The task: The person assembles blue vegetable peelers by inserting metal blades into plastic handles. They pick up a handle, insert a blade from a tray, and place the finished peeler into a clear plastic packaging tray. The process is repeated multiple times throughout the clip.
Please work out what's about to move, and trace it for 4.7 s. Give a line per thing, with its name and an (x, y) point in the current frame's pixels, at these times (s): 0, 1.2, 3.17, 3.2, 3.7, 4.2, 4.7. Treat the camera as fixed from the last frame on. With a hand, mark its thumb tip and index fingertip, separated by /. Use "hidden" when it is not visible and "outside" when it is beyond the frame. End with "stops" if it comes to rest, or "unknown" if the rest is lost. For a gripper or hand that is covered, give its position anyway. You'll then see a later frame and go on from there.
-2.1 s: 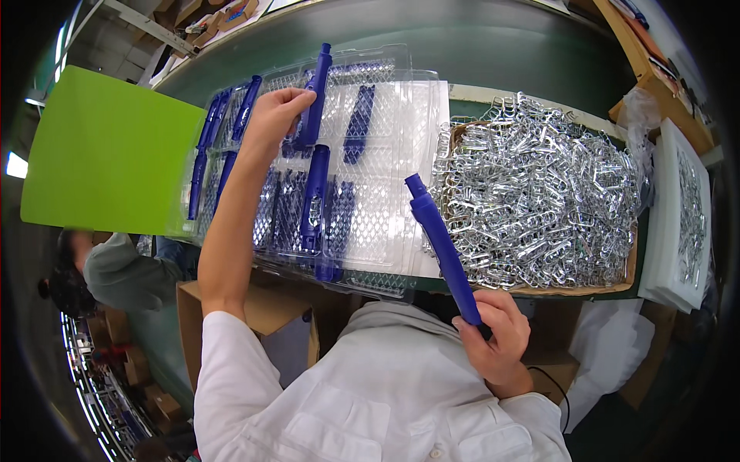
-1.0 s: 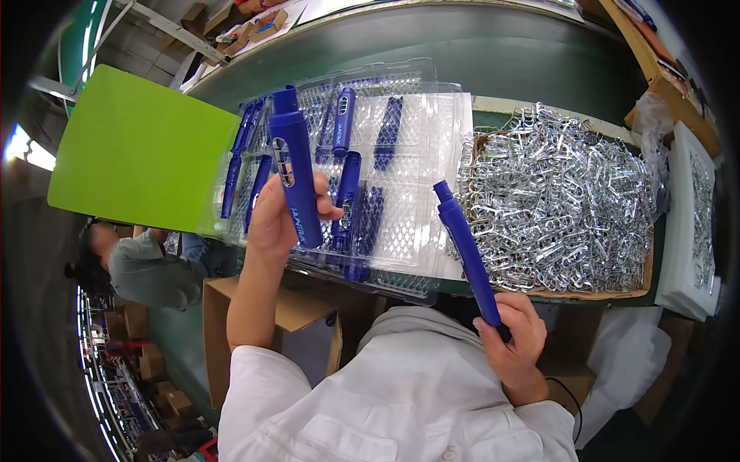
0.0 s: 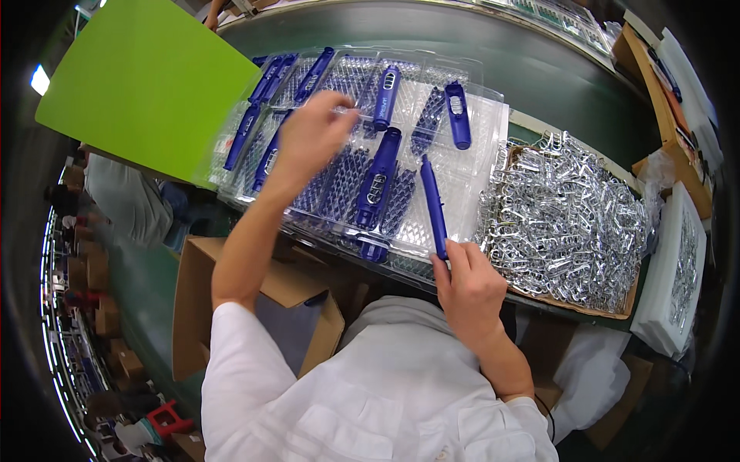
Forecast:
clear plastic tray: (361, 156) (359, 157) (425, 165) (427, 165) (454, 172) (459, 172) (455, 178)
blue plastic handle: (458, 115) (458, 113) (564, 119) (567, 121) (570, 159) (571, 165) (570, 171)
blue plastic handle: (434, 206) (444, 194) (526, 262) (527, 263) (532, 275) (529, 282) (530, 283)
blue plastic handle: (386, 97) (392, 96) (494, 105) (496, 106) (512, 148) (514, 153) (514, 158)
blue plastic handle: (377, 178) (388, 175) (491, 236) (493, 237) (502, 257) (500, 263) (498, 262)
blue plastic handle: (313, 74) (311, 75) (365, 69) (365, 68) (398, 96) (400, 98) (405, 103)
blue plastic handle: (266, 79) (261, 82) (309, 76) (311, 72) (341, 94) (346, 92) (350, 98)
blue plastic handle: (279, 77) (274, 80) (328, 74) (330, 71) (362, 95) (367, 92) (371, 98)
blue plastic handle: (242, 136) (241, 142) (279, 165) (281, 163) (322, 177) (336, 157) hidden
blue plastic handle: (269, 156) (275, 152) (330, 190) (332, 190) (375, 203) (375, 203) (377, 194)
left hand: (351, 113)/(345, 105) (208, 177)/(211, 169) (247, 191)/(247, 170) (248, 191)/(249, 170) (288, 195)/(280, 168) (337, 178)/(328, 150) (382, 216)/(369, 172)
right hand: (437, 263)/(449, 247) (446, 233)/(476, 204) (554, 319)/(575, 263) (553, 321)/(575, 266) (550, 332)/(570, 285) (543, 338)/(568, 291) (545, 339)/(569, 293)

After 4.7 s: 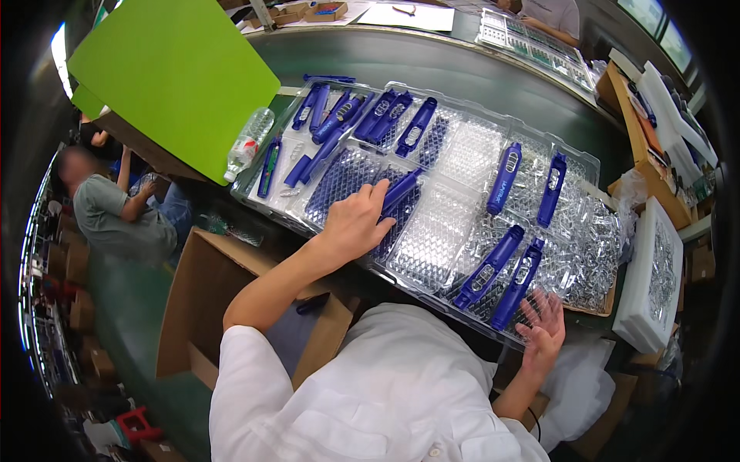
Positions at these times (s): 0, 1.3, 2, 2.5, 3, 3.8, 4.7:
blue plastic handle: (375, 115) (375, 114) (385, 106) (396, 111) (333, 85) (281, 145) (253, 152)
blue plastic handle: (391, 118) (390, 118) (394, 116) (403, 119) (344, 84) (296, 150) (290, 158)
blue plastic handle: (393, 196) (281, 157) (283, 161) (283, 161) hidden hidden hidden
left hand: (392, 219)/(384, 180) (284, 160)/(276, 153) (372, 122)/(358, 108) (391, 130)/(383, 109) (327, 106)/(318, 89) (283, 169)/(277, 151) (247, 168)/(261, 166)

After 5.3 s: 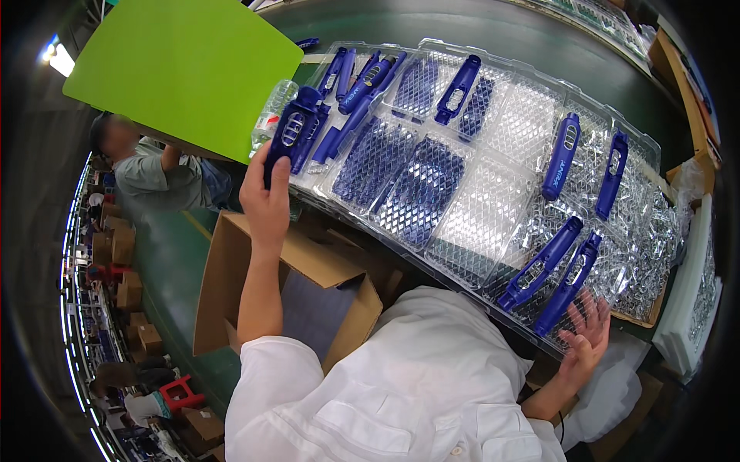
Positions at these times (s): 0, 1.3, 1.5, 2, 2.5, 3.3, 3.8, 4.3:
blue plastic handle: (457, 89) (457, 89) (458, 89) (456, 89) (459, 82) (376, 105) (363, 128) (363, 137)
left hand: (281, 157)/(279, 143) (288, 152)/(285, 141) (298, 153)/(295, 144) (404, 102)/(392, 94) (449, 104)/(434, 99) (336, 113)/(393, 114) (321, 143)/(381, 138) (323, 151)/(382, 146)

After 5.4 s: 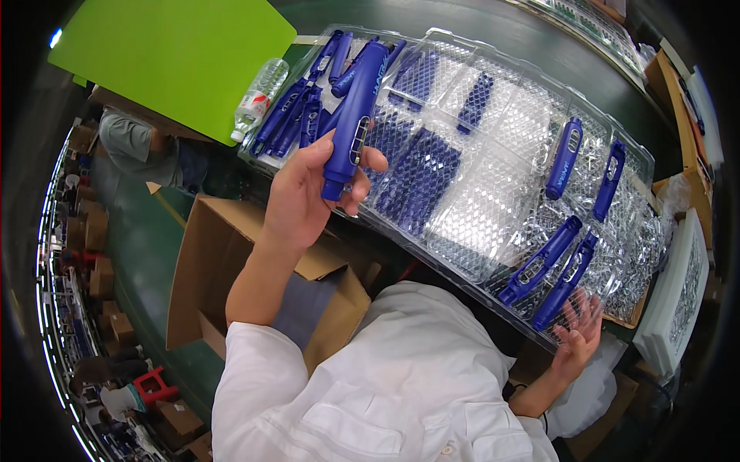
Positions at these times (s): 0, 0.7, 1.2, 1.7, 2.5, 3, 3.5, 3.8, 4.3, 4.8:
clear plastic tray: (499, 165) (500, 164) (499, 164) (499, 164) (496, 161) (512, 175) (511, 179) (520, 173) (510, 169) (546, 185)
blue plastic handle: (609, 181) (609, 181) (609, 181) (609, 181) (609, 179) (613, 181) (614, 189) (626, 190) (647, 197) (660, 212)
blue plastic handle: (565, 281) (567, 280) (566, 281) (567, 282) (563, 280) (559, 282) (555, 289) (568, 292) (590, 298) (600, 304)
blue plastic handle: (564, 158) (564, 158) (564, 158) (565, 158) (562, 156) (561, 155) (570, 146) outside (338, 114) (327, 132)
blue plastic handle: (540, 261) (540, 260) (541, 261) (541, 261) (538, 258) (531, 261) (527, 264) (539, 264) (566, 272) (580, 271)
blue plastic handle: (355, 120) (355, 125) (360, 137) (319, 114) (303, 124) (298, 129) stops
left hand: (322, 136)/(367, 126) (345, 160)/(350, 145) (342, 155)/(355, 153) (302, 134)/(312, 138) (286, 141)/(281, 135) (531, 139)/(509, 129) (563, 171)/(538, 153) (397, 20)/(379, 22) (321, 151)/(306, 145) (311, 154)/(299, 138)
right hand: (575, 330)/(594, 294) (575, 330)/(596, 294) (576, 330)/(594, 295) (575, 330)/(597, 295) (573, 331)/(596, 293) (567, 337)/(593, 299) (561, 343)/(588, 306) (571, 348)/(598, 307) (583, 357)/(611, 315) (583, 362)/(615, 325)

